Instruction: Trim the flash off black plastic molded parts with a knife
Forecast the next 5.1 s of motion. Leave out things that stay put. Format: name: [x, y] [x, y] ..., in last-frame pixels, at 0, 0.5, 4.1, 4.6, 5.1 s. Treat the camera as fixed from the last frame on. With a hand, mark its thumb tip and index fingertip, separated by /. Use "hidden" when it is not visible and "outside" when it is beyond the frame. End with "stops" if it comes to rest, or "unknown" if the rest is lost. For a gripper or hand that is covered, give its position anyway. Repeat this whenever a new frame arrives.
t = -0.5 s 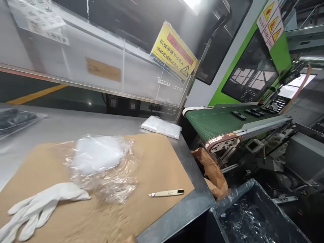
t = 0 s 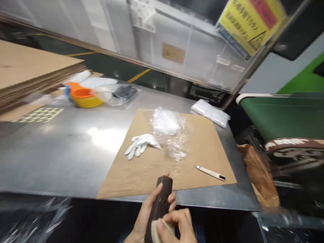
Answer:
black plastic molded housing: [159, 208] [147, 208] [109, 214] [97, 219] [111, 212]
beige wedge-shaped polishing block: hidden [174, 212] [184, 170] stops
left hand: [164, 186]/[172, 178] [148, 178]/[157, 188] [73, 219]/[84, 192] [62, 233]/[66, 203] [78, 220]/[87, 195]

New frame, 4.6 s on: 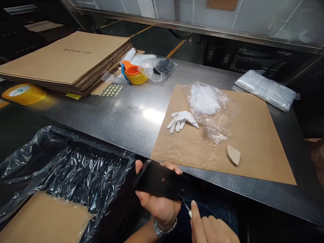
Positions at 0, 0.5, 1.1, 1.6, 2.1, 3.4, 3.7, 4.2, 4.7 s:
black plastic molded housing: [161, 181] [168, 176] [175, 177] [175, 178] [176, 179] [186, 182] [186, 181] [186, 178] [193, 180]
cream-handled utility knife: hidden hidden [206, 207] [205, 207] [205, 208] [209, 208] [208, 207] [216, 221] [211, 197]
left hand: [139, 185]/[138, 161] [147, 175]/[149, 155] [162, 160]/[171, 149] [159, 162]/[166, 150] [160, 165]/[166, 151] [180, 159]/[184, 152] [179, 160]/[183, 151] [175, 158]/[181, 149] [187, 160]/[190, 152]

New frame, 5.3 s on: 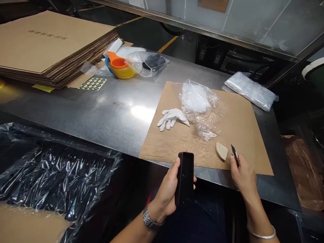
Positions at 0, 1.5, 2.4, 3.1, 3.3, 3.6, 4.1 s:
black plastic molded housing: [185, 179] [189, 194] [194, 201] [190, 180] [192, 155] [194, 147] [194, 137]
cream-handled utility knife: [236, 159] [247, 159] [247, 159] [247, 159] [247, 159] hidden hidden
left hand: [181, 158]/[190, 158] [193, 170]/[202, 183] [192, 174]/[208, 198] [186, 156]/[201, 169] [190, 142]/[187, 137] [190, 138]/[187, 130] [190, 130]/[193, 125]
right hand: [231, 158]/[231, 160] [178, 217]/[180, 196] [204, 167]/[200, 168] [213, 155]/[208, 154] [217, 138]/[213, 137] [208, 112]/[207, 113] [193, 107]/[193, 104]

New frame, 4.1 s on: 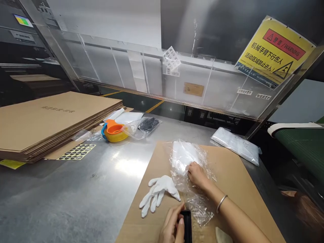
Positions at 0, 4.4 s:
black plastic molded housing: [186, 228] outside
left hand: [181, 217]/[184, 204] outside

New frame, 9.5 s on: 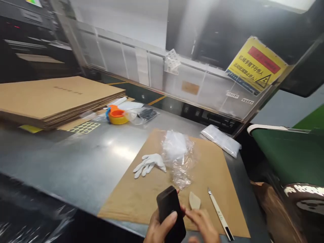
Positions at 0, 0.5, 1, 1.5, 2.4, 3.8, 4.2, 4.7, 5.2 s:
black plastic molded housing: [171, 214] outside outside outside outside [143, 242] [149, 242] outside outside
beige wedge-shaped polishing block: [194, 200] [188, 201] outside outside outside outside [186, 199] stops
left hand: [174, 213]/[179, 195] outside/[167, 241] outside outside [145, 212]/[161, 206] [147, 204]/[158, 200] outside/[155, 215] outside/[162, 225] outside/[161, 222]

